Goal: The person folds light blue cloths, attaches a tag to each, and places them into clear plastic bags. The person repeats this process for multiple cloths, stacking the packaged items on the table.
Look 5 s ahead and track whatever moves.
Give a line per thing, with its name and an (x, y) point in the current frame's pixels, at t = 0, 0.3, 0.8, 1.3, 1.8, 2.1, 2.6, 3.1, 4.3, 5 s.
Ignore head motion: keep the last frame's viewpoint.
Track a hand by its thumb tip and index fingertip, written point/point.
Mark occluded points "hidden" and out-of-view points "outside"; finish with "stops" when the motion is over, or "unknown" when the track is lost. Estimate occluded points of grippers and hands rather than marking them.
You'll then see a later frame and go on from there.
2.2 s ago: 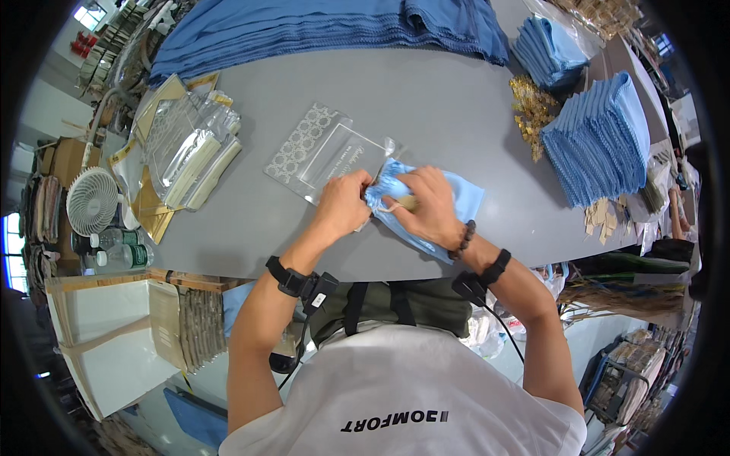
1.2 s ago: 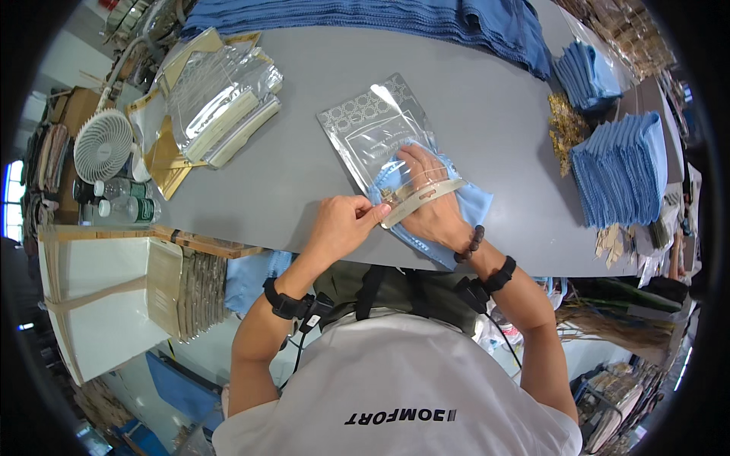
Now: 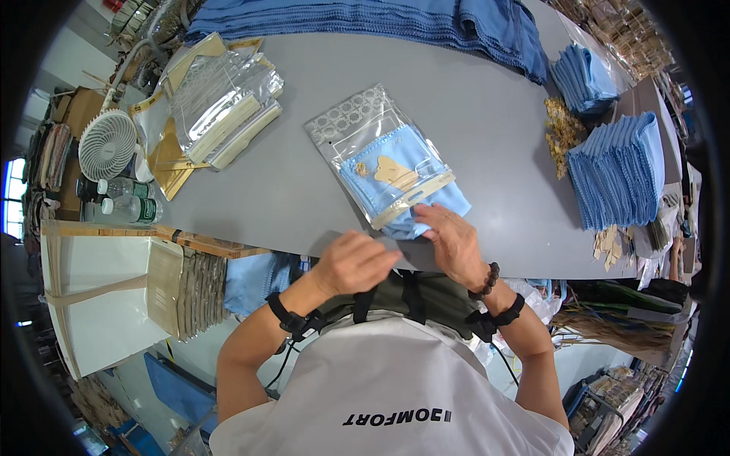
light blue folded cloth: (404, 182) (397, 182) (361, 147) (380, 180) (389, 183) (385, 184) (381, 192) (349, 210) (363, 186) hidden
clear plastic bag: (379, 156) (380, 151) (369, 153) (388, 181) (393, 186) (392, 187) (382, 197) (345, 216) (366, 189) (161, 293)
left hand: (385, 252)/(391, 246) (389, 239)/(376, 246) (391, 234)/(388, 219) (318, 171)/(320, 151) (322, 177)/(327, 163) (323, 182)/(330, 169) (337, 219)/(341, 202) (372, 282)/(379, 281) (337, 258)/(357, 266) (167, 301)/(187, 293)
right hand: (424, 231)/(419, 221) (416, 238)/(406, 213) (376, 186)/(350, 149) (385, 201)/(361, 187) (362, 191)/(334, 172) (377, 211)/(341, 196) (451, 220)/(453, 218) (380, 275)/(388, 291) (412, 243)/(411, 222) (430, 259)/(426, 251)

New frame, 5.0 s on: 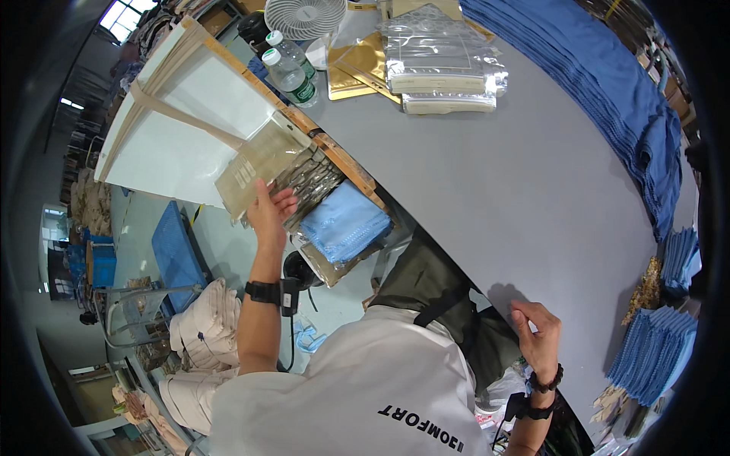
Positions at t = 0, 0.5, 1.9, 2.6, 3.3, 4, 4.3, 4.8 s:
light blue folded cloth: hidden hidden (653, 358) (527, 263) (544, 271) stops
small gold tag: hidden hidden hidden (641, 269) (535, 292) (493, 305) (506, 270) (506, 265)
left hand: (256, 179)/(279, 186) (345, 174)/(352, 176) (660, 304)/(644, 332) (515, 251)/(526, 216) (533, 301)/(530, 299) (493, 308)/(479, 311) (500, 269)/(507, 263) (497, 261)/(499, 260)
right hand: (515, 313)/(517, 304) (562, 306)/(564, 298) unknown

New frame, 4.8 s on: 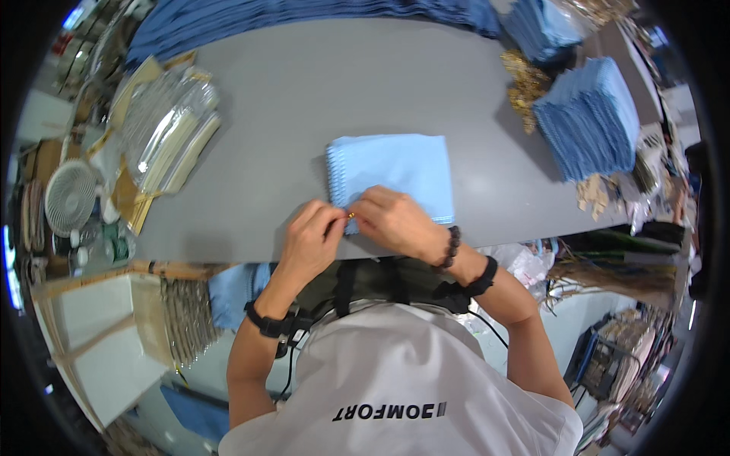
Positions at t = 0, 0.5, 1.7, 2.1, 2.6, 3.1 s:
right hand: (362, 222)/(358, 213) (468, 125)/(467, 118) (504, 111)/(505, 106) (387, 207)/(378, 201) (434, 152)/(430, 137) (584, 187)/(587, 186)

